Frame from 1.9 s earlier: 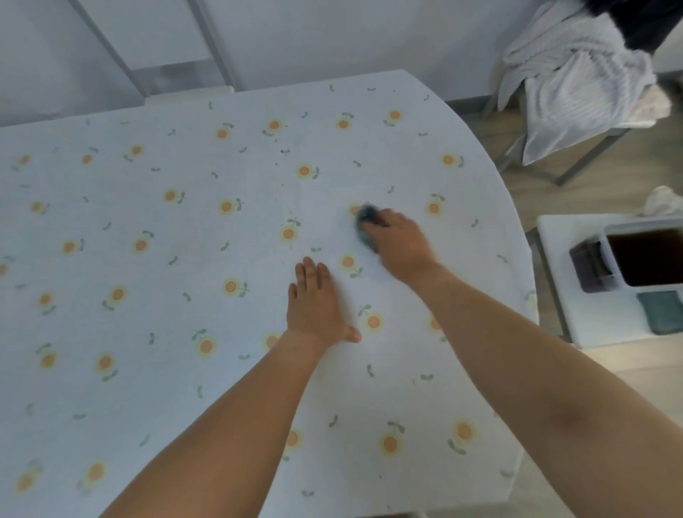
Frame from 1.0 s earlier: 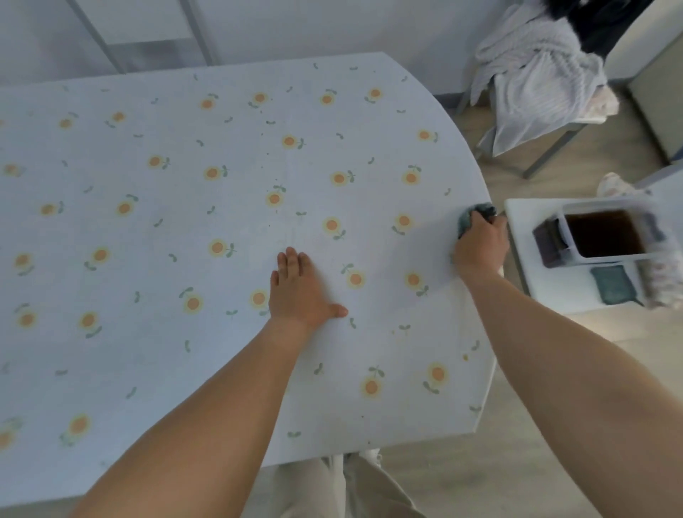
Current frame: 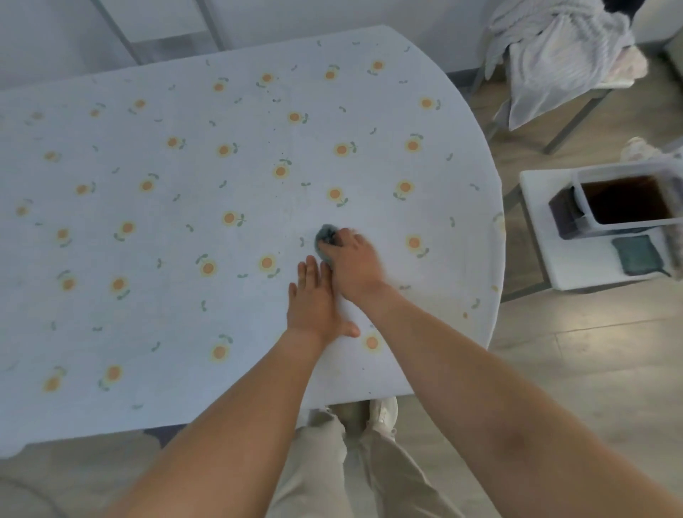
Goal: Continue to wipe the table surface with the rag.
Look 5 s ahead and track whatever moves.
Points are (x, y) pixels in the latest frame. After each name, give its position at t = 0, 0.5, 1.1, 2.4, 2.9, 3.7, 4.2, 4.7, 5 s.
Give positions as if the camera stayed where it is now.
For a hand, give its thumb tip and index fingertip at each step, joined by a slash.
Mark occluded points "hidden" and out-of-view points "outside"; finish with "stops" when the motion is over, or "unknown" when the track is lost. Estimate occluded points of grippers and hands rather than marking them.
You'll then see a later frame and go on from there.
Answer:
grey-green rag: (327, 240) (426, 242) (419, 286) (378, 369) (355, 363) (252, 127) (296, 35) (248, 40) (272, 47)
left hand: (361, 331)/(318, 259) (358, 339)/(313, 278) (352, 367)/(310, 299) (350, 397)/(319, 343) (338, 389)/(322, 352) (256, 141)/(240, 120) (241, 112)/(208, 76) (238, 131)/(212, 81) (238, 130)/(212, 81)
right hand: (338, 262)/(323, 240) (421, 267)/(421, 244) (418, 315)/(414, 286) (391, 400)/(376, 371) (362, 376)/(360, 349) (251, 132)/(254, 130) (301, 36)/(297, 36) (252, 54)/(248, 56) (283, 62)/(275, 63)

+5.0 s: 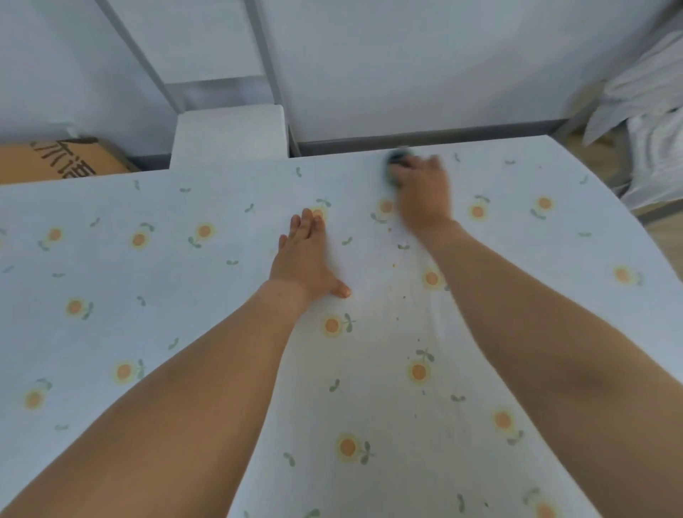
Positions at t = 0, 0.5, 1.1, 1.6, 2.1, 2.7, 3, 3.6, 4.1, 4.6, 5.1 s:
grey-green rag: (398, 166) (320, 191) (314, 219) (326, 220) (427, 224) (441, 255) (366, 299) (436, 312) (343, 359) (324, 396) (423, 412)
left hand: (349, 291)/(311, 211) (350, 289)/(309, 210) (344, 335)/(298, 251) (344, 335)/(299, 249) (349, 345)/(300, 268) (351, 372)/(301, 294) (347, 413)/(295, 324) (352, 448)/(300, 354) (354, 446)/(294, 368) outside/(294, 420) outside/(300, 467)
right hand: (414, 190)/(396, 183) (335, 207)/(319, 197) (336, 238)/(313, 226) (342, 247)/(325, 230) (432, 249)/(422, 234) (444, 276)/(434, 261) (392, 321)/(361, 298) (451, 343)/(426, 323) (364, 384)/(335, 360) (341, 428)/(317, 406) (426, 450)/(411, 419)

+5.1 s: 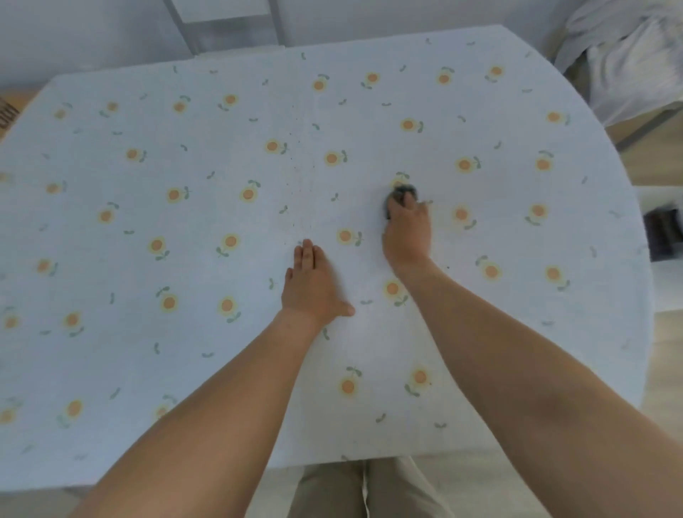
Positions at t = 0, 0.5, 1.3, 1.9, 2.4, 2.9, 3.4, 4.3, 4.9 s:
grey-green rag: (400, 199) (477, 218) (340, 279) (321, 325) (386, 348) (411, 385) (427, 415) (356, 434) (232, 347)
left hand: (352, 304)/(310, 243) (351, 313)/(307, 258) (350, 346)/(302, 280) (347, 408)/(304, 326) (347, 432)/(310, 367) (344, 437)/(310, 373) (342, 449)/(305, 398) (324, 465)/(307, 408) (222, 334)/(237, 343)
right hand: (402, 225)/(392, 211) (473, 235)/(467, 226) (352, 304)/(337, 294) (322, 354)/(311, 338) (392, 381)/(380, 360) (412, 417)/(400, 398) (422, 446)/(414, 424) (360, 456)/(352, 432) (239, 379)/(232, 320)

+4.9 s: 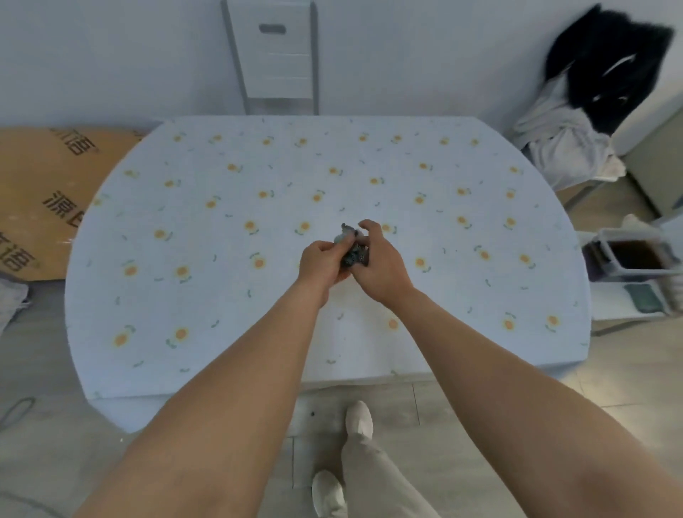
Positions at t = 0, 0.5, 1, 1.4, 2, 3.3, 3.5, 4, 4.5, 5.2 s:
grey-green rag: (353, 247) (332, 172) (332, 157) (336, 134) (337, 127) (373, 119) (294, 123) (310, 127) (334, 128) (292, 148)
left hand: (350, 237)/(350, 252) (303, 141)/(317, 146) (319, 144)/(330, 148) (333, 123)/(328, 127) (338, 133)/(333, 126) (315, 172)/(295, 136) (310, 181)/(291, 142) (311, 179)/(291, 142) (311, 179)/(289, 144) (309, 196)/(287, 157)
right hand: (358, 264)/(358, 228) (359, 178)/(358, 171) (339, 131)/(334, 136) (349, 97)/(348, 119) (337, 119)/(337, 118) (372, 126)/(373, 126) (302, 137)/(298, 132) (312, 136)/(308, 136) (334, 136)/(331, 136) (296, 157)/(291, 158)

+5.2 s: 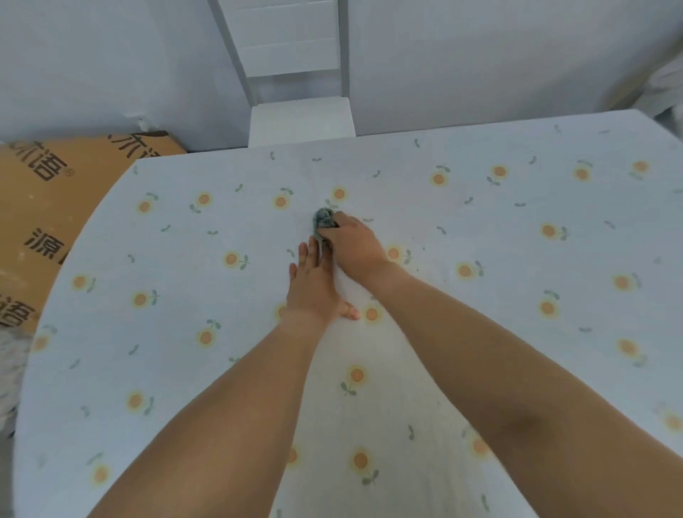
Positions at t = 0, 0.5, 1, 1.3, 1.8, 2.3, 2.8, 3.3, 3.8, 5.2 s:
grey-green rag: (324, 223) (344, 241) (404, 247) (382, 279) (374, 312) (320, 344) (342, 350) (418, 354) (429, 333) (476, 414)
left hand: (360, 313)/(318, 238) (355, 351)/(312, 275) (357, 368)/(309, 301) (354, 390)/(306, 312) (352, 391)/(303, 333) (356, 440)/(307, 359) (357, 442)/(304, 361) (357, 494)/(309, 400) (357, 494)/(310, 397) outside/(301, 440)
right hand: (333, 242)/(324, 237) (352, 260)/(343, 250) (404, 268)/(399, 252) (392, 296)/(379, 286) (390, 331)/(375, 315) (333, 367)/(315, 350) (350, 375)/(338, 356) (417, 382)/(409, 361) (431, 365)/(422, 330) (480, 444)/(472, 415)

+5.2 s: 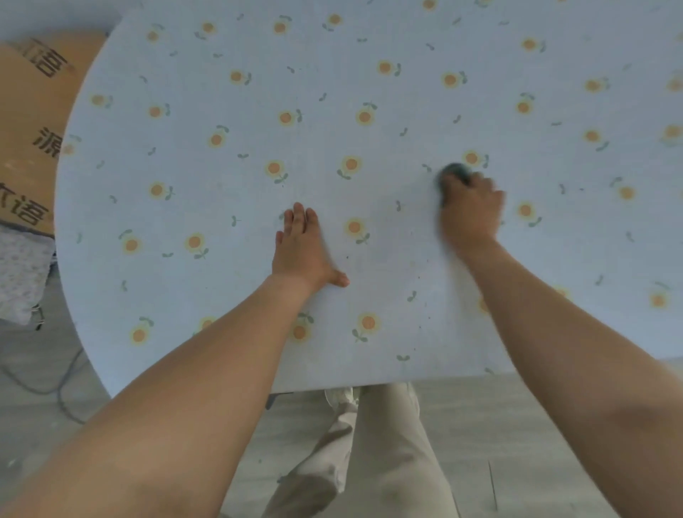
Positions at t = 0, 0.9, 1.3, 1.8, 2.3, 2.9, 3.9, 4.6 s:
grey-green rag: (454, 179) (333, 251) (412, 253) (445, 276) (436, 233) (445, 299) (456, 350) (260, 358)
left hand: (348, 282)/(303, 207) (342, 318)/(297, 243) (351, 367)/(307, 294) (350, 368)/(299, 303) (345, 373)/(296, 311) (355, 381)/(303, 319) (322, 375)/(287, 321) (248, 347)/(257, 341)
right hand: (456, 203)/(450, 185) (347, 273)/(326, 250) (412, 284)/(408, 251) (438, 305)/(439, 271) (427, 259)/(426, 233) (441, 329)/(438, 294) (453, 376)/(456, 350) (265, 378)/(252, 353)

